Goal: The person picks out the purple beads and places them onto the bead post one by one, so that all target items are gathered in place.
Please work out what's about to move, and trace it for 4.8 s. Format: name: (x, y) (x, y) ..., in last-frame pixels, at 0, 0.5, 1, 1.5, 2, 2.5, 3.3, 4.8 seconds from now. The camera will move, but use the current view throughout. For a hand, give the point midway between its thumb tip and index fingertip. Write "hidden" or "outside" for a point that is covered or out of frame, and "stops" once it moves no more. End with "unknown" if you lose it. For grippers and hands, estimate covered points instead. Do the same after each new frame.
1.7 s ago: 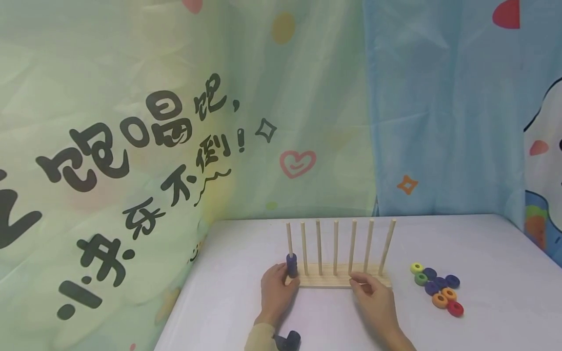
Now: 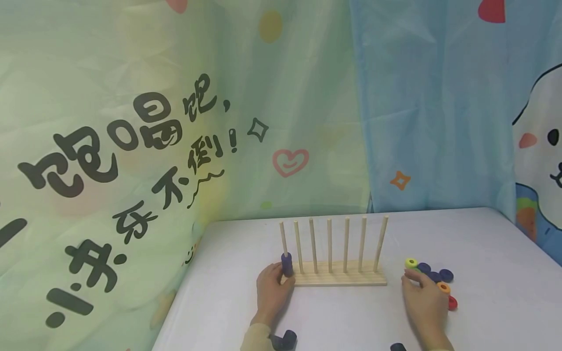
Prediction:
purple bead: (426, 282) (425, 281) (425, 280) (424, 281) (412, 282) (404, 283) (400, 281) (369, 283)
right hand: (409, 270) (421, 271) (433, 275) (433, 276) (419, 276) (409, 277) (403, 278) (372, 279)

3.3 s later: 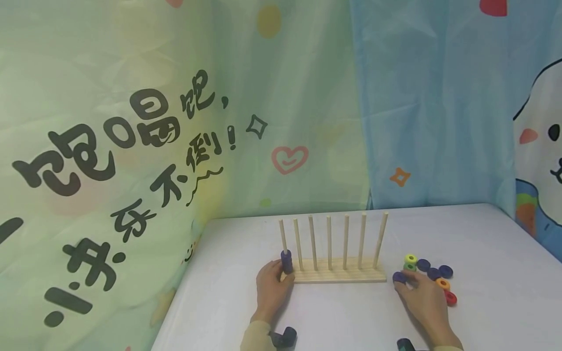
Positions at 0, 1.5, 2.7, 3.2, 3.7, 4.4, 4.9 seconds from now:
purple bead: (400, 278) (369, 280) (353, 286) (351, 284) (345, 280) (332, 268) (316, 252)
right hand: (403, 275) (372, 276) (355, 283) (354, 280) (348, 277) (334, 266) (319, 251)

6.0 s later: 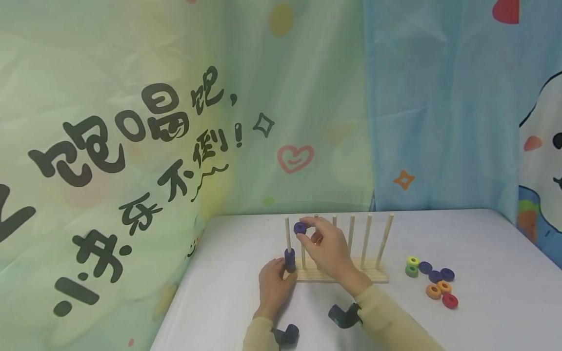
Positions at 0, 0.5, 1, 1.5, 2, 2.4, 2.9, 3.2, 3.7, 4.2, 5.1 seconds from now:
purple bead: (300, 228) (293, 217) (288, 214) (287, 216) (288, 220) (288, 223) (289, 247) stops
right hand: (305, 227) (299, 216) (294, 214) (293, 215) (293, 219) (294, 221) (296, 220) (305, 224) (320, 245) (340, 256) (374, 267)

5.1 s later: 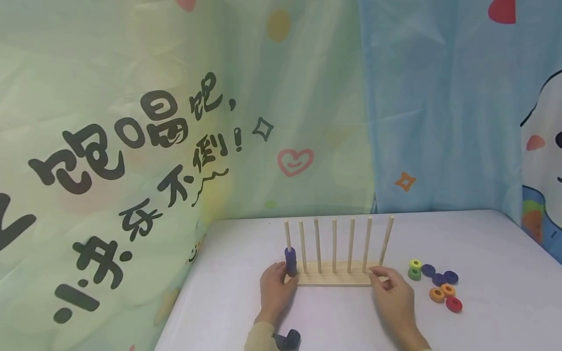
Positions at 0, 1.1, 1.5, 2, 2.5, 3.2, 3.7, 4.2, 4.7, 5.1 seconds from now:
purple bead: (450, 277) (450, 277) (450, 277) (450, 277) (450, 277) (452, 278) (451, 280) (449, 280) (447, 273) (424, 269)
right hand: (376, 270) (418, 271) (447, 273) (465, 278) (470, 279) (458, 273) (456, 275) (453, 278) (452, 269) (426, 267)

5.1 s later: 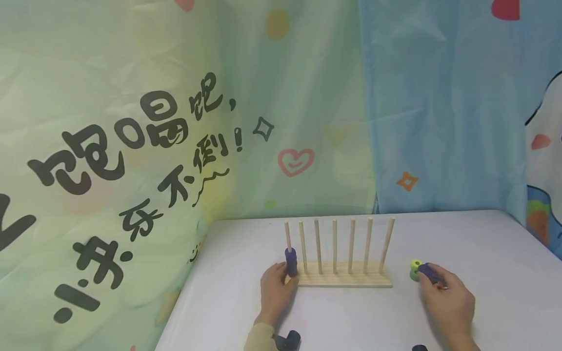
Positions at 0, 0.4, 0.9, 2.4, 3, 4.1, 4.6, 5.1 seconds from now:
purple bead: (425, 269) (409, 272) (390, 279) (360, 290) (357, 291) (349, 286) (339, 274) (332, 263)
right hand: (428, 267) (411, 269) (391, 274) (363, 285) (360, 287) (352, 282) (343, 272) (335, 260)

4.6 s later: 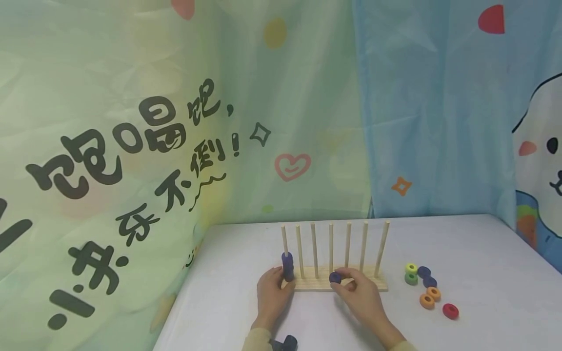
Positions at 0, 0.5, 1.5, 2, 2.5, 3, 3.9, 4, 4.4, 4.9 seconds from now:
purple bead: (335, 278) (328, 266) (310, 245) (300, 238) (296, 231) (289, 223) (285, 229) (285, 229) (286, 251) (286, 251)
right hand: (339, 275) (331, 263) (315, 243) (304, 236) (300, 231) (294, 221) (289, 228) (289, 228) (294, 226) (308, 233)

